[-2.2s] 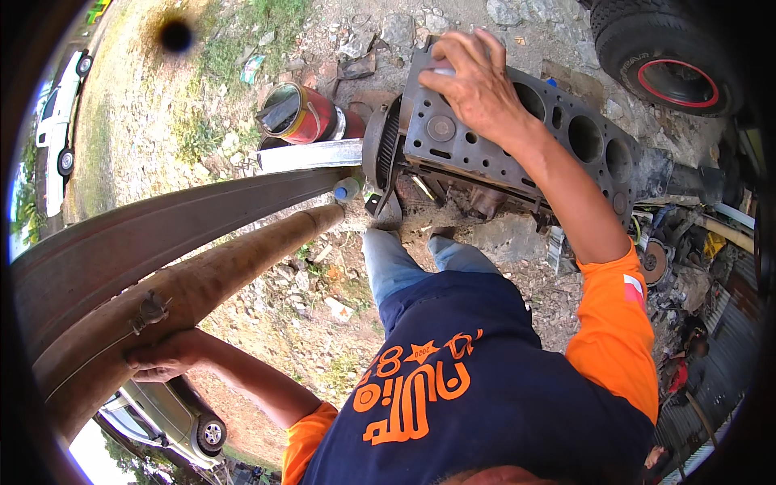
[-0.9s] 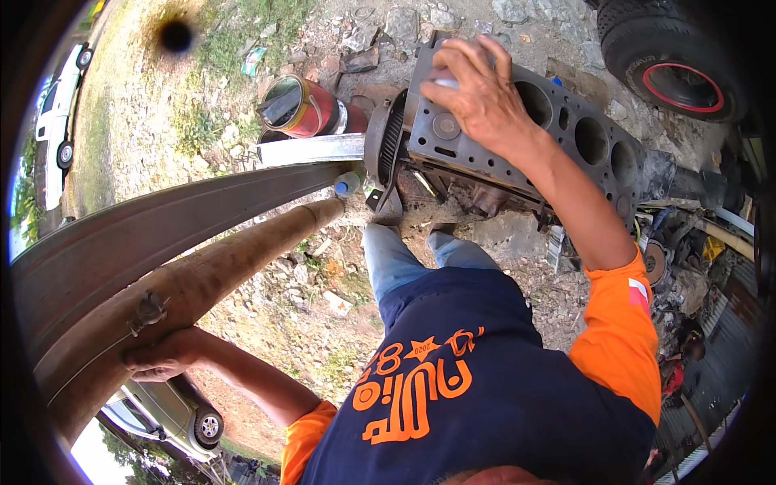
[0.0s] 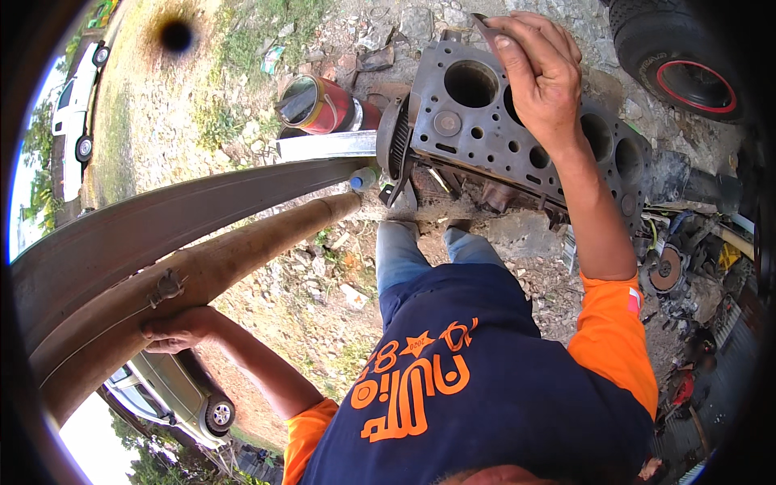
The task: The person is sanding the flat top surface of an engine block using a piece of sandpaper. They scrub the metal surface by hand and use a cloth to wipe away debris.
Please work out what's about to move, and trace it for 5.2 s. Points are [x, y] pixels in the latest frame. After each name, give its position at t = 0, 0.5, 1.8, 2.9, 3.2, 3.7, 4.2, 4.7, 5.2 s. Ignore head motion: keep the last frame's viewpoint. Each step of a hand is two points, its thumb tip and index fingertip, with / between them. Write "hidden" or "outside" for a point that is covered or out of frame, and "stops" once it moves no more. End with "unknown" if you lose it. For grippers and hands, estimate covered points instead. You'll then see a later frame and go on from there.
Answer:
reddish-brown piece of sandpaper: [490, 36] [497, 86] [480, 119] [479, 119] [480, 120] [465, 108] [481, 114] [476, 118] [468, 113]
left hand: [138, 328]/[133, 324] [141, 330]/[129, 329] [139, 352]/[130, 321] [138, 352]/[128, 324] [137, 350]/[125, 323] [137, 349]/[128, 322] [138, 347]/[129, 320] [134, 343]/[129, 315] [131, 339]/[136, 305]
right hand: [494, 43]/[488, 31] [492, 69]/[487, 52] [476, 136]/[462, 119] [473, 135]/[460, 117] [471, 136]/[459, 116] [469, 131]/[456, 112] [476, 132]/[459, 111] [473, 139]/[467, 128] [472, 132]/[464, 129]

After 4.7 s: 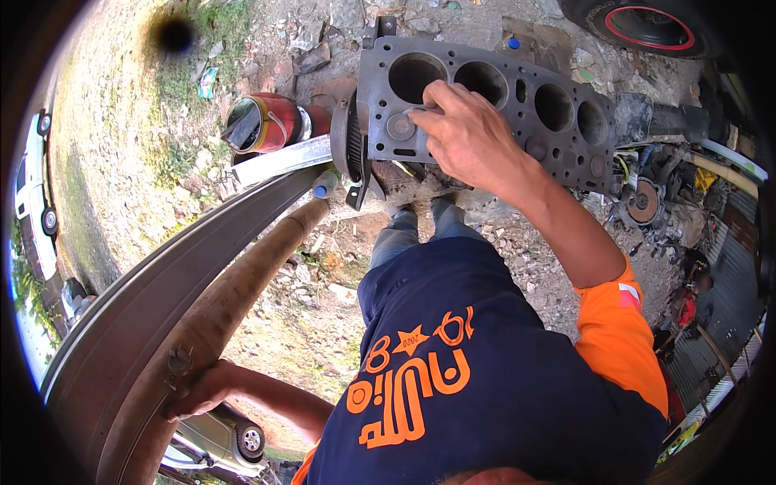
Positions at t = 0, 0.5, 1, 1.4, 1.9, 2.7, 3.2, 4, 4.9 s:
reddish-brown piece of sandpaper: [429, 112] [421, 108] [414, 103] [438, 109] [435, 103] [427, 96] [443, 116] [442, 120] [432, 107]
left hand: [162, 415]/[147, 388] [158, 412]/[149, 377] [163, 417]/[144, 385] [165, 414]/[144, 382] [165, 415]/[143, 379] [167, 417]/[150, 383] [166, 426]/[142, 391] [167, 428]/[140, 394] [186, 422]/[165, 386]
right hand: [430, 134]/[422, 124] [428, 127]/[420, 125] [419, 129]/[407, 112] [435, 133]/[423, 113] [442, 125]/[422, 104] [437, 125]/[411, 103] [438, 134]/[424, 109] [443, 136]/[428, 115] [440, 130]/[417, 108]

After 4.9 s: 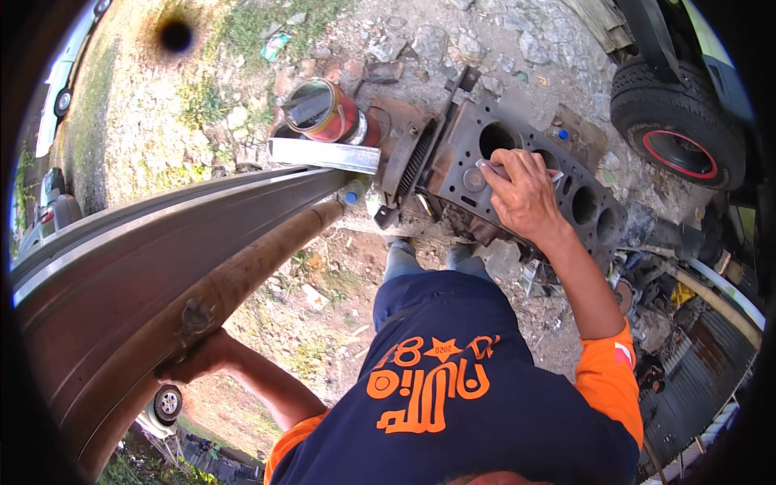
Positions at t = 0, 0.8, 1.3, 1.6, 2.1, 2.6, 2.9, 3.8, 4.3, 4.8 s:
reddish-brown piece of sandpaper: [500, 171] [497, 170] [486, 162] [478, 160] [529, 164] [520, 164] [537, 155] [529, 162] [540, 161] [543, 164]
left hand: [151, 377]/[134, 328] [136, 382]/[116, 328] [141, 382]/[121, 332] [141, 371]/[119, 327] [130, 350]/[115, 308] [134, 350]/[121, 303] [136, 347]/[120, 301] [135, 351]/[112, 297] [135, 361]/[116, 311] [138, 375]/[120, 326]
right hand: [497, 192]/[488, 167] [503, 195]/[489, 171] [496, 182]/[479, 166] [482, 185]/[469, 166] [462, 160]/[465, 149] [458, 153]/[462, 145] [469, 144]/[468, 130] [464, 142]/[468, 133] [474, 138]/[475, 126] [470, 154]/[470, 135]

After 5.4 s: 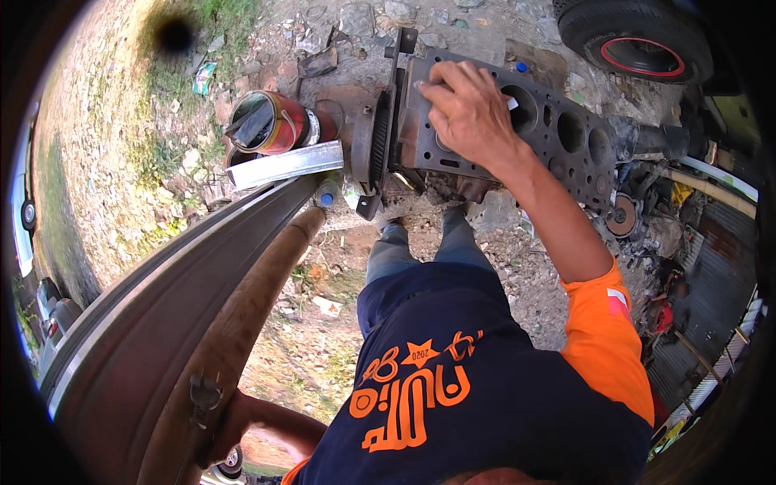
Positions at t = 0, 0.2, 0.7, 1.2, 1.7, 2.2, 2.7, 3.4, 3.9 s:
reddish-brown piece of sandpaper: [509, 103] [499, 110] [432, 226] [451, 229] [394, 119] [393, 113] [401, 119] stops
left hand: [187, 461]/[153, 420] [185, 453]/[145, 405] [361, 309]/[317, 245] [429, 199]/[425, 193] [392, 108]/[387, 97] [403, 118]/[394, 94] [400, 128]/[399, 107] [399, 123]/[395, 106] [401, 121]/[397, 106]
right hand: [433, 101]/[426, 83] [435, 100]/[429, 85] [433, 185]/[419, 187] [445, 199]/[435, 196] [592, 160]/[600, 142] [581, 156]/[594, 141] stops

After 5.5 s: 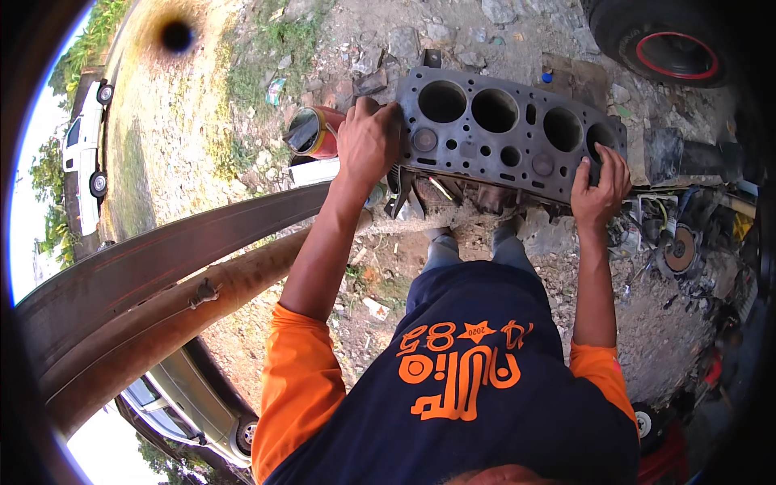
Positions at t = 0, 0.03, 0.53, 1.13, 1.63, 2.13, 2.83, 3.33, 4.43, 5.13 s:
reddish-brown piece of sandpaper: [399, 118] [402, 121] [398, 126] [400, 131] [402, 140] [402, 132] [395, 145] [399, 136] [399, 135] [402, 121]
left hand: [390, 126]/[395, 108] [391, 125]/[396, 108] [401, 137]/[399, 128] [402, 152]/[409, 134] [410, 166]/[410, 142] [413, 166]/[411, 139] [408, 164]/[409, 148] [408, 160]/[407, 143] [403, 158]/[407, 139] [404, 135]/[404, 121]

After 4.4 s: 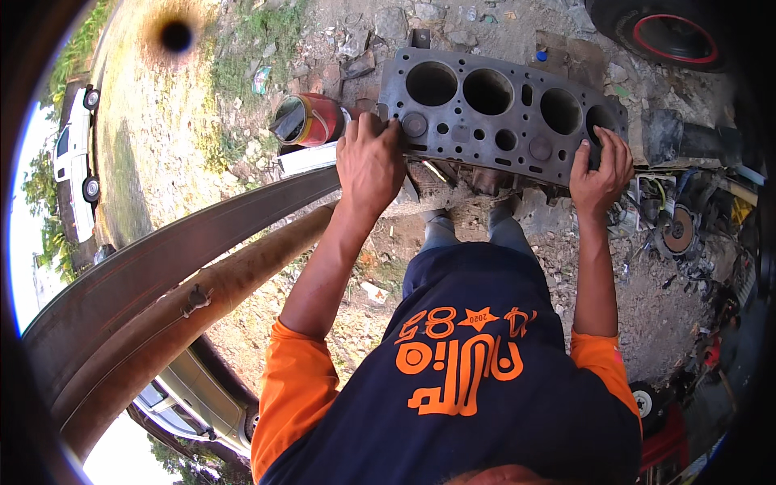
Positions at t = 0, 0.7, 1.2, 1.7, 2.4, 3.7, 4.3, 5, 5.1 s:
reddish-brown piece of sandpaper: [387, 120] [389, 105] [392, 94] [392, 103] [396, 94] [392, 92] [392, 89] [395, 71] [396, 72]
left hand: [392, 144]/[395, 124] [392, 120]/[391, 105] [396, 112]/[397, 98] [396, 118]/[399, 100] [407, 116]/[406, 99] [402, 111]/[403, 94] [400, 108]/[402, 91] [399, 97]/[403, 81] [401, 91]/[403, 78]

